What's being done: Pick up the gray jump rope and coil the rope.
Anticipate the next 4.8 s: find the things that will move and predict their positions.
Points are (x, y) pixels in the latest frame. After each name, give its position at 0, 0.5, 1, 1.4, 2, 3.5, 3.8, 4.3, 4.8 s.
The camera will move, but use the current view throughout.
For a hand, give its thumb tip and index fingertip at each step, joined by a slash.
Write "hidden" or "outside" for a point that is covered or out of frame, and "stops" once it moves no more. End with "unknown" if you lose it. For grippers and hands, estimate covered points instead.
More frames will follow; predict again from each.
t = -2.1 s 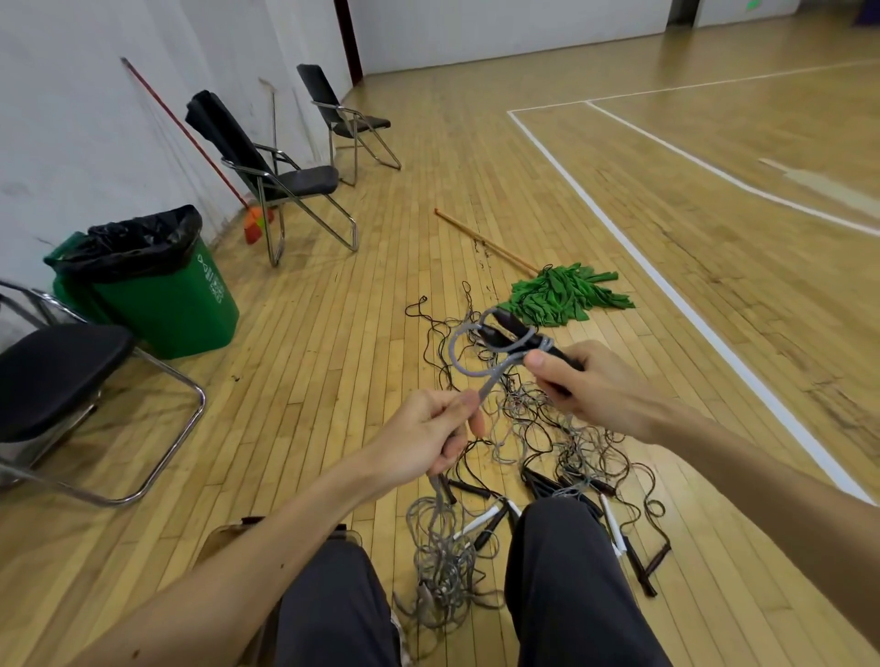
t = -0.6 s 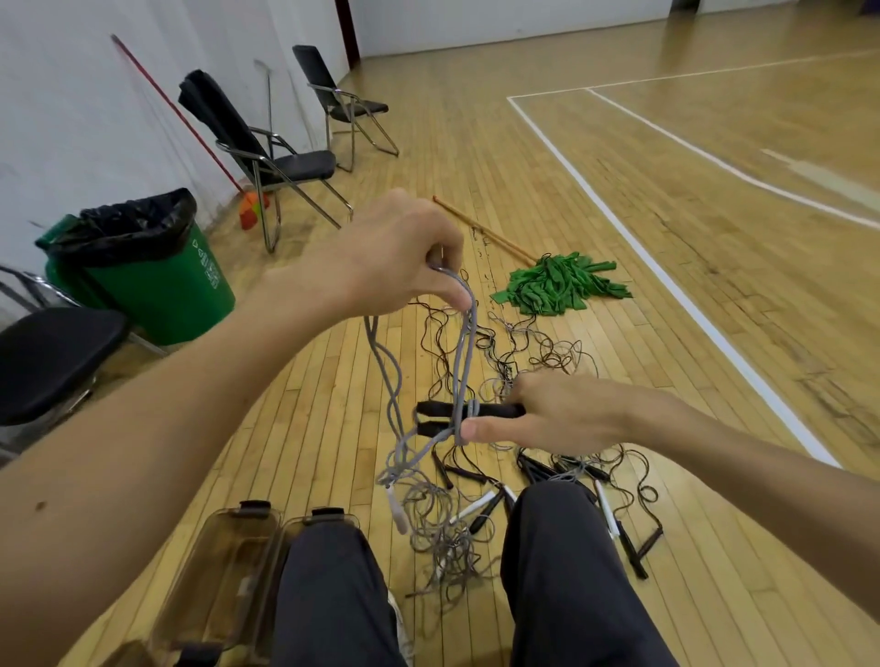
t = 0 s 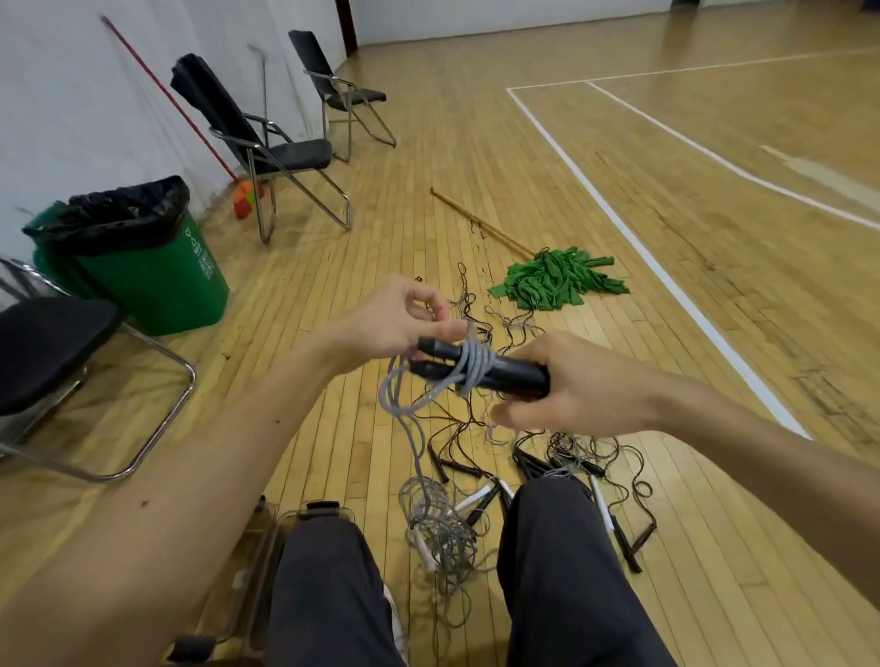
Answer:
gray jump rope with black handles: (470, 367) (486, 311) (523, 318) (507, 366) (445, 435) (449, 327) (461, 332) (475, 363) (442, 462)
left hand: (464, 332)/(452, 337) (476, 371)/(470, 411) (483, 432)/(460, 467) (453, 443)/(438, 443) (436, 349)/(408, 350) (450, 392)/(447, 441) (438, 390)/(440, 448) (458, 432)/(435, 461) (454, 395)/(441, 396)
right hand: (488, 413)/(531, 410) (493, 359)/(514, 365) (536, 351)/(545, 361) (534, 393)/(542, 402) (485, 452)/(497, 450) (466, 364)/(481, 379) (485, 361)/(496, 371) (498, 389)/(505, 395) (486, 497)/(499, 490)

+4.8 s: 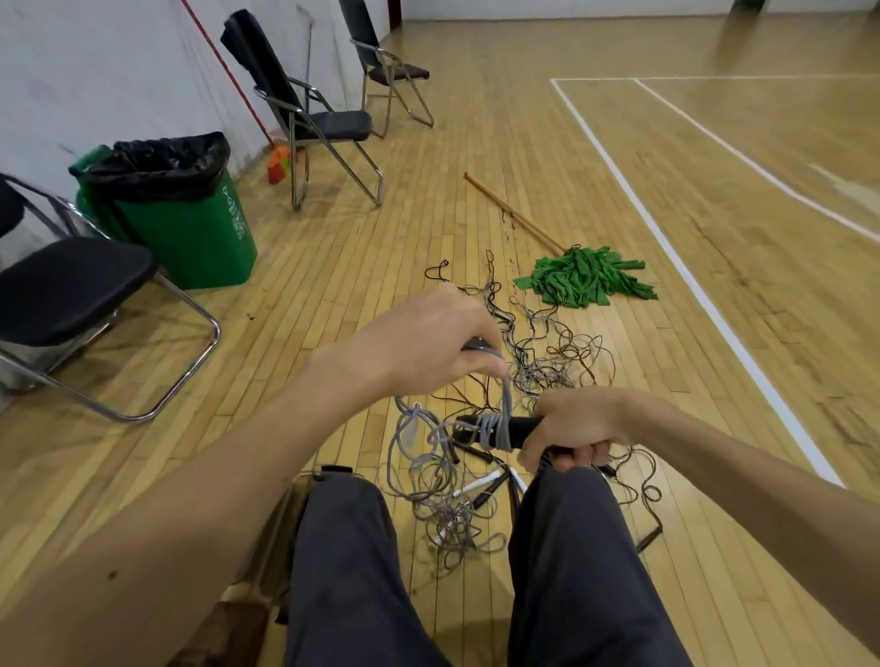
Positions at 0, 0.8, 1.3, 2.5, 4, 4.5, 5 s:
gray jump rope with black handles: (492, 429) (490, 330) (555, 185) (498, 275) (497, 456) (508, 393) (470, 375)
left hand: (519, 362)/(502, 364) (490, 351)/(485, 377) (474, 418)/(460, 442) (553, 371)/(550, 337) (552, 388)/(510, 387) unknown
right hand: (527, 470)/(540, 465) (503, 375)/(501, 332) (546, 246)/(546, 227) (503, 325)/(508, 325) (523, 494)/(536, 480) (532, 457)/(559, 449) (509, 421)/(500, 423)

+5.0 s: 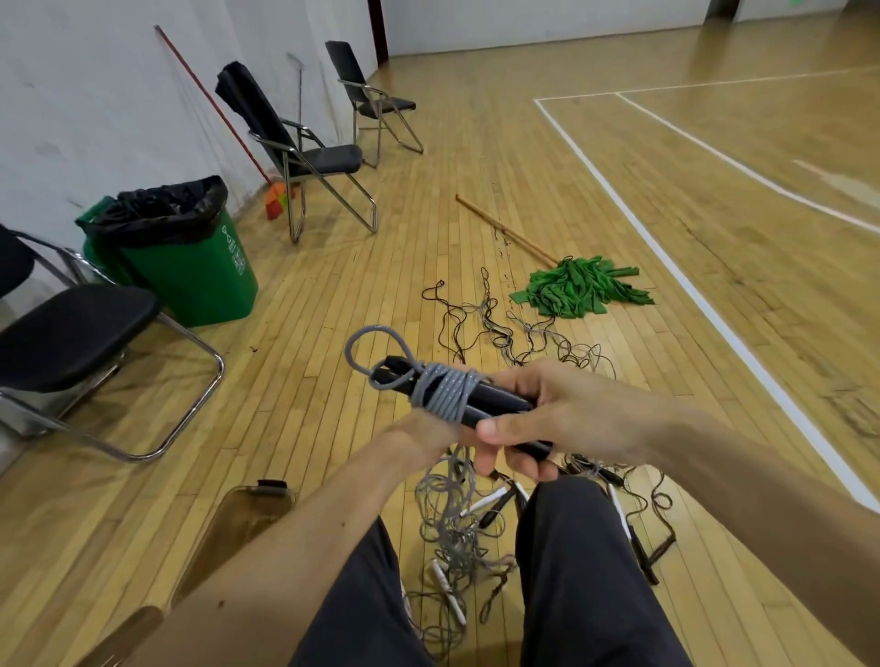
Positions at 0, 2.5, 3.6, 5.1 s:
gray jump rope with black handles: (444, 392) (462, 408) (517, 386) (442, 507)
left hand: (494, 429)/(494, 424) (466, 447)/(458, 438) (481, 465)/(481, 467) (474, 367)/(413, 348)
right hand: (476, 434)/(470, 436) (469, 471)/(473, 469) (522, 427)/(528, 428) (465, 562)/(486, 549)

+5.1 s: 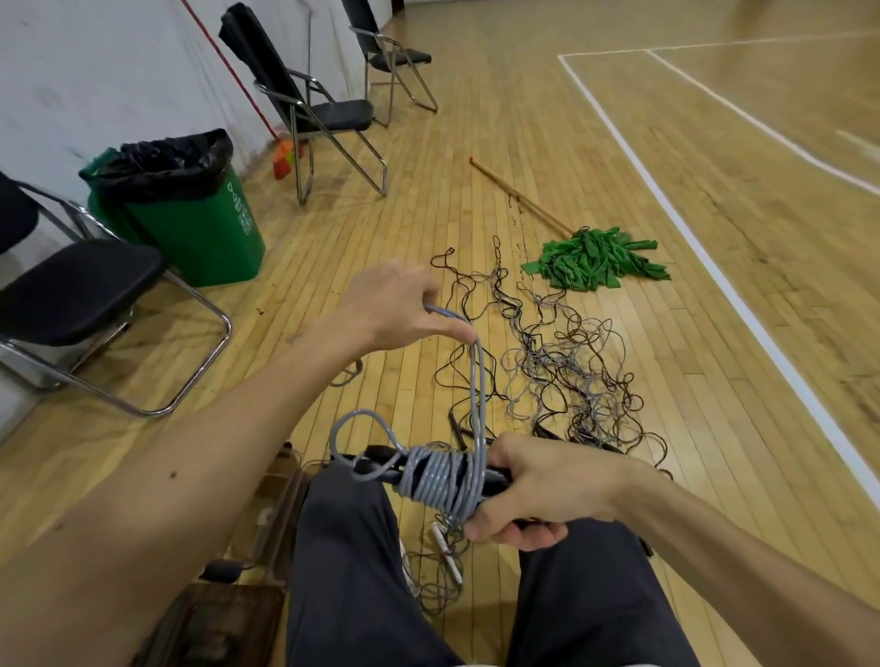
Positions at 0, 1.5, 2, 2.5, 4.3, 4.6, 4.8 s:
gray jump rope with black handles: (443, 477) (509, 382) (474, 424) (461, 502) (497, 412) (487, 468) (474, 491)
left hand: (482, 335)/(419, 313) (510, 368)/(479, 367) unknown
right hand: (464, 533)/(486, 523) (506, 422)/(514, 419) (469, 474)/(482, 471) (491, 544)/(501, 533) (507, 445)/(520, 447) (518, 505)/(526, 498) (511, 525)/(522, 519)

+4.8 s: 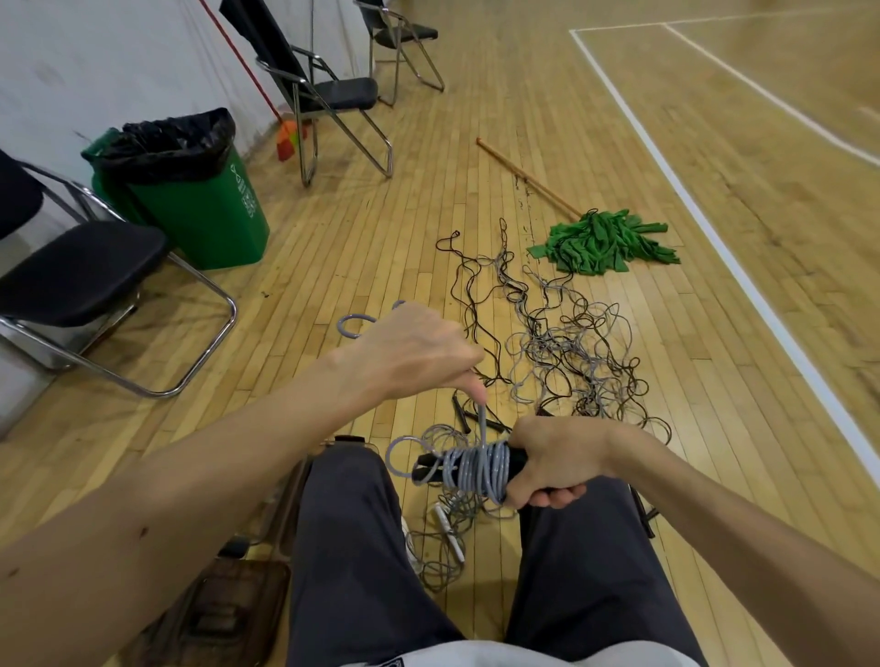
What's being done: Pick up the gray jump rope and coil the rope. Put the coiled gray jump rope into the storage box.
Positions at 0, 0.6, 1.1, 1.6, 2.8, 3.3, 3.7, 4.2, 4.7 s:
gray jump rope with black handles: (474, 469) (473, 437) (509, 332) (520, 353) (436, 468) (339, 359) (241, 389) (311, 483) (331, 508)
left hand: (489, 397)/(446, 359) (501, 374)/(436, 376) (493, 361)/(479, 432) (482, 433)/(494, 440) (456, 410)/(421, 387) (312, 364)/(333, 379) (221, 380)/(250, 397) (303, 478)/(314, 494) (331, 507)/(326, 522)
right hand: (511, 502)/(522, 496) (492, 498)/(519, 490) (498, 384)/(507, 383) (516, 393)/(527, 394) (469, 509)/(487, 496) (334, 418)/(346, 410) (240, 426)/(250, 430) (303, 488)/(312, 470) (336, 495)/(338, 499)

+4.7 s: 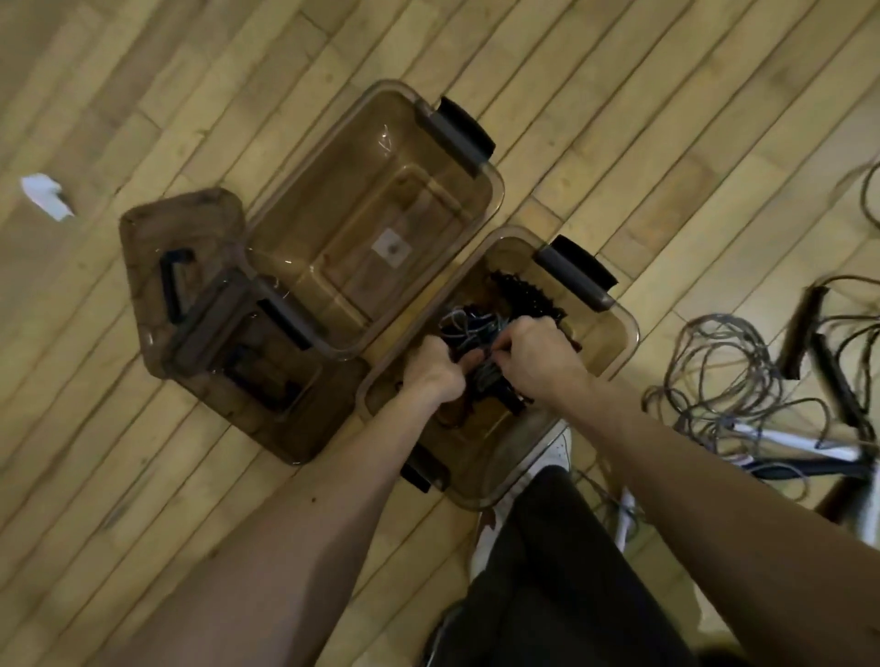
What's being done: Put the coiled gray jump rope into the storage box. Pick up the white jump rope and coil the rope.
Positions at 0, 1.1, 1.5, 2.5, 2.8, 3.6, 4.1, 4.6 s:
gray jump rope with black handles: (477, 347) (501, 357) (501, 357) (501, 357) (501, 357) hidden hidden hidden
jump rope with white handles: (715, 419) (715, 419) (705, 476) (765, 538) outside hidden hidden hidden
left hand: (479, 349)/(458, 359) (656, 483)/(646, 460) (650, 483)/(658, 474) (701, 554)/(676, 535) outside unknown
right hand: (501, 347)/(499, 348) (718, 517)/(743, 508) (741, 502)/(751, 505) (839, 570)/(840, 529) outside unknown

